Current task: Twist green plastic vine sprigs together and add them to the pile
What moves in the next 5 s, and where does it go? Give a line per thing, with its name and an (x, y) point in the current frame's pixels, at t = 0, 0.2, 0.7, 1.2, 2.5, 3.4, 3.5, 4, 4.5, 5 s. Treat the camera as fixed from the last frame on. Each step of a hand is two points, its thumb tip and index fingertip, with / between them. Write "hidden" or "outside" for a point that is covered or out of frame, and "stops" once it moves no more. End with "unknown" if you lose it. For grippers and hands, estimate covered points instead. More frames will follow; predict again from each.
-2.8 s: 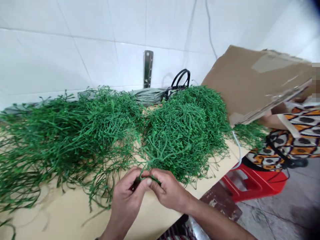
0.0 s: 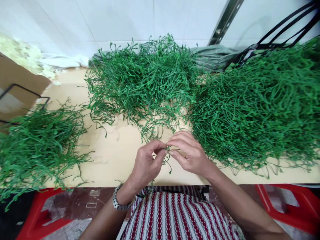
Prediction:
green plastic vine sprig bunch: (166, 152) (166, 153) (166, 154) (165, 158) (167, 166) (155, 156) (158, 152) (163, 152) (162, 163) (157, 155)
left hand: (165, 149)/(168, 152) (167, 151)/(169, 152) (165, 153)/(166, 156) (165, 156)/(165, 164) (157, 169)/(161, 178) (165, 149)/(168, 153) (166, 147)/(168, 148) (163, 147)/(163, 140) (164, 160)/(162, 167) (159, 152)/(156, 153)
right hand: (171, 152)/(166, 146) (171, 152)/(167, 149) (170, 152)/(166, 151) (173, 153)/(172, 160) (176, 165)/(175, 171) (181, 142)/(180, 149) (176, 140)/(173, 145) (165, 151)/(164, 148) (167, 163)/(170, 168) (171, 147)/(170, 153)

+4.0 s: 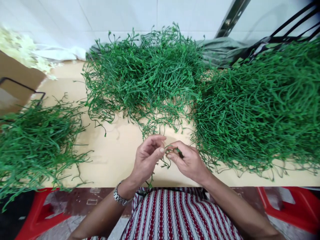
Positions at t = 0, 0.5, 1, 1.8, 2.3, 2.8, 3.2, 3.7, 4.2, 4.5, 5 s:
green plastic vine sprig bunch: (166, 155) (165, 166) (160, 158) (171, 158) (173, 153) (171, 159) (171, 158) (166, 150) (170, 147) (169, 150) (166, 163)
left hand: (166, 149)/(166, 142) (167, 163)/(165, 171) (162, 155)/(158, 156) (168, 154)/(169, 158) (169, 154)/(170, 150) (172, 162)/(164, 169) (174, 159)/(167, 162) (170, 146)/(163, 151) (174, 153)/(169, 152) (172, 154)/(170, 152) (163, 164)/(158, 172)
right hand: (168, 153)/(167, 150) (169, 166)/(172, 171) (175, 150)/(174, 156) (171, 152)/(167, 157) (172, 154)/(170, 154) (172, 159)/(173, 164) (174, 157)/(173, 158) (175, 141)/(172, 143) (171, 148)/(171, 151) (169, 150)/(169, 153) (168, 164)/(174, 169)

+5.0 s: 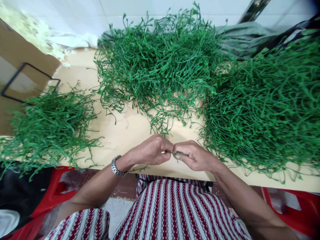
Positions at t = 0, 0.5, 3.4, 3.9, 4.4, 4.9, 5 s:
green plastic vine sprig bunch: (173, 153) (174, 142) hidden hidden hidden hidden hidden
long branching green plastic vine sprigs: hidden hidden hidden hidden (128, 76) (177, 90) (175, 133)
left hand: (170, 154)/(165, 161) (174, 143)/(175, 145) (103, 97)/(104, 92) (133, 114)/(134, 107) (126, 96)/(122, 84) (123, 91)/(124, 85) (121, 97)/(122, 88)
right hand: (175, 154)/(180, 159) (175, 139)/(174, 143) (186, 120)/(185, 123) (128, 108)/(124, 102) (137, 61)/(127, 59) (219, 78)/(207, 67) (193, 132)/(180, 127)

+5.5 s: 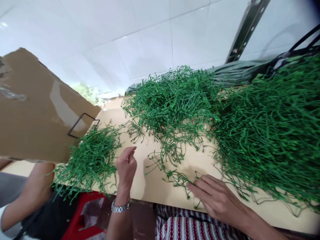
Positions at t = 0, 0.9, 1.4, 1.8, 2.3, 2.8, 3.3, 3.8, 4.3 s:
long branching green plastic vine sprigs: (176, 177) (171, 176) (140, 156) (168, 176) (177, 178) (192, 182) (198, 180) (204, 177) (200, 174)
left hand: (131, 153)/(138, 148) (162, 144)/(161, 145) (148, 142)/(146, 140) (179, 159)/(179, 161) (178, 164)/(181, 168) (192, 166)/(200, 167) (201, 168)/(206, 166) (204, 166)/(210, 172) (205, 160)/(210, 165)
right hand: (201, 191)/(186, 186) (196, 174)/(184, 166) (170, 142)/(169, 141) (176, 146)/(173, 143) (236, 155)/(228, 150) (220, 174)/(215, 173) (220, 172)/(214, 170) (213, 171)/(208, 168) (207, 163)/(207, 164)

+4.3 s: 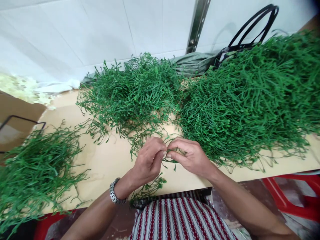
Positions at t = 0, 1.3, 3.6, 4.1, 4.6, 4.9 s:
long branching green plastic vine sprigs: (161, 165) (152, 154) (165, 161) (165, 141) (169, 136) (160, 147)
left hand: (165, 151)/(169, 155) (162, 140)/(162, 142) unknown
right hand: (168, 154)/(168, 154) (176, 133)/(172, 134) (180, 187)/(182, 181) (254, 64)/(254, 71) (205, 89)/(196, 87) (170, 133)/(165, 120)

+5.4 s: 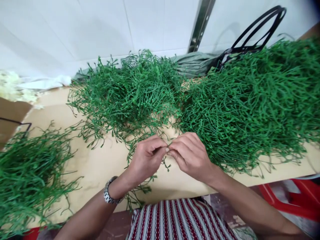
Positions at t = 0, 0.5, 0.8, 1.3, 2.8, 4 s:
long branching green plastic vine sprigs: (153, 170) (149, 180) (152, 174) (156, 178) (140, 177) (143, 178)
left hand: (168, 148)/(170, 155) (170, 159)/(164, 167) (168, 151)/(168, 155) (167, 157)/(169, 161) (166, 160)/(160, 167) (164, 155)/(162, 162)
right hand: (171, 151)/(170, 153) (171, 161)/(173, 166) (169, 149)/(168, 149) (167, 158)/(166, 164) (165, 161)/(167, 165) (162, 158)/(170, 164)

